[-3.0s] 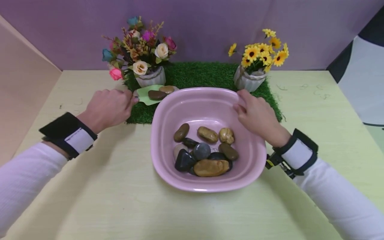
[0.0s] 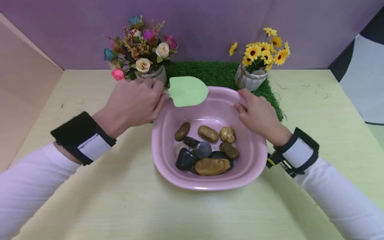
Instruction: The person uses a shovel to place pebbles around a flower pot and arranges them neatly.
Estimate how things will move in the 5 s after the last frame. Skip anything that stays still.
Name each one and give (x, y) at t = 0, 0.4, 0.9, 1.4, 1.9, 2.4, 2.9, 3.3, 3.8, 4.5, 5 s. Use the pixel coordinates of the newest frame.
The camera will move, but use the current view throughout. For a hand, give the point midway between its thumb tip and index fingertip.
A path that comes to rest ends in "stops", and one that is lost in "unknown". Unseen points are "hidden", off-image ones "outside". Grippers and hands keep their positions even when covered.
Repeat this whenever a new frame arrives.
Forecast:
small green shovel with wooden handle: (181, 91) (194, 106) (194, 117) (199, 119) (200, 119) (203, 127) (203, 126) (203, 126) (203, 123) (204, 127) (203, 128)
golden brown oval pebble: (208, 133) (208, 133) (208, 133) (208, 133) (208, 133) (214, 138) (215, 137) (216, 137) (215, 133) (217, 132) (218, 131)
left hand: (160, 95) (181, 102) (182, 111) (184, 122) (185, 127) (190, 132) (189, 132) (190, 136) (191, 126) (194, 129) (193, 134)

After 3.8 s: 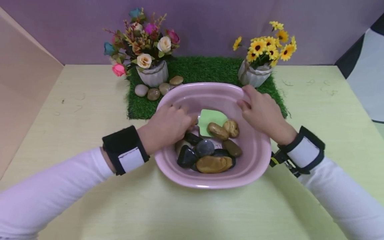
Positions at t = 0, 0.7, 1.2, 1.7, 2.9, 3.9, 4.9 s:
small green shovel with wooden handle: (206, 121) (206, 124) (205, 126) (207, 123) (209, 127) (210, 127) (210, 130)
round mottled yellow pebble: (231, 129) (233, 130) (234, 128) (234, 130) (237, 139) stops
left hand: (193, 124) (196, 126) (195, 132) (197, 124) (196, 130) stops

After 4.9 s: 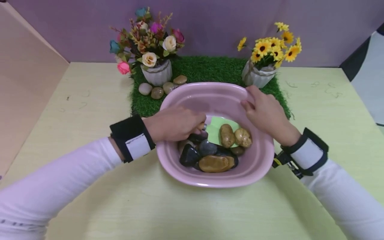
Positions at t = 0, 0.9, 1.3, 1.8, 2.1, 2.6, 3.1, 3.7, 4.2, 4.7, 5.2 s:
small green shovel with wooden handle: (214, 130) (214, 133) (212, 135) (211, 138) (212, 141) (214, 138) (214, 132) (206, 118) (201, 106) (197, 91) (189, 77)
golden brown oval pebble: (227, 135) (227, 138) (226, 139) (224, 144) (225, 148) (228, 142) (228, 135) (220, 121) (215, 108) (211, 91) (202, 74)
round mottled yellow pebble: (243, 138) (243, 140) (240, 140) (240, 153) (242, 157) (247, 151) (247, 141) (240, 125) (235, 111) (230, 93) (219, 71)
left hand: (202, 130) (205, 133) (202, 137) (203, 137) (204, 141) (206, 139) (204, 135) (195, 121) (194, 107) (182, 97) (179, 84)

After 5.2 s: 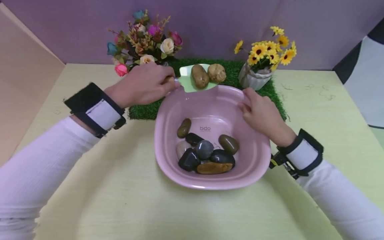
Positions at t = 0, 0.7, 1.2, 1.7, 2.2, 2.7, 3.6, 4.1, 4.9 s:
small green shovel with wooden handle: (187, 79) (181, 76) (176, 78) (173, 79) (168, 86) (170, 87) stops
golden brown oval pebble: (200, 76) (192, 71) (187, 74) (184, 76) (179, 84) (180, 84) hidden hidden hidden
round mottled yellow pebble: (217, 73) (207, 67) (201, 69) (197, 72) (191, 82) (192, 83) (193, 83) (193, 83) hidden
left hand: (176, 86) (171, 82) (165, 84) (163, 86) (160, 95) (163, 96) (162, 97) (161, 97) (157, 92)

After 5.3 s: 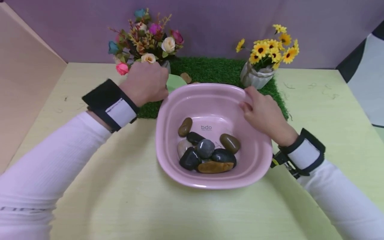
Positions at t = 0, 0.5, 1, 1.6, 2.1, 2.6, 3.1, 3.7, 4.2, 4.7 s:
small green shovel with wooden handle: (173, 83) (170, 79) (183, 63) (190, 110) (195, 115) (195, 113) (202, 121) (212, 128) (210, 135) (211, 137)
left hand: (158, 88) (152, 83) (156, 65) (175, 104) (180, 106) (182, 101) (193, 109) (201, 122) (201, 128) (200, 134)

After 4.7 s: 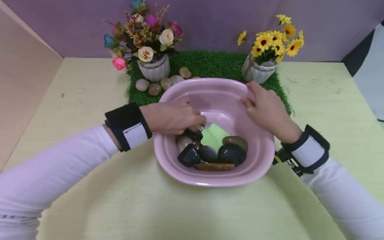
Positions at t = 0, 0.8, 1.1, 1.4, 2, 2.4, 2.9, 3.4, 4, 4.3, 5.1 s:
small green shovel with wooden handle: (211, 134) (216, 133) (217, 132) (219, 135) (217, 136) (214, 137) (215, 133) (214, 127) (210, 112) (205, 99) (197, 80)
smooth olive brown pebble: (236, 142) (244, 138) (247, 137) (250, 139) (247, 144) (244, 147) (245, 140) (247, 134) (246, 113) (241, 97) (232, 73)
large black oval pebble: (232, 154) (240, 151) (242, 150) (244, 154) (240, 158) (235, 161) (238, 154) (240, 149) (240, 129) (237, 113) (229, 88)
left hand: (200, 131) (205, 130) (206, 129) (208, 130) (208, 130) (207, 131) (206, 128) (203, 121) (200, 105) (193, 94) (185, 76)

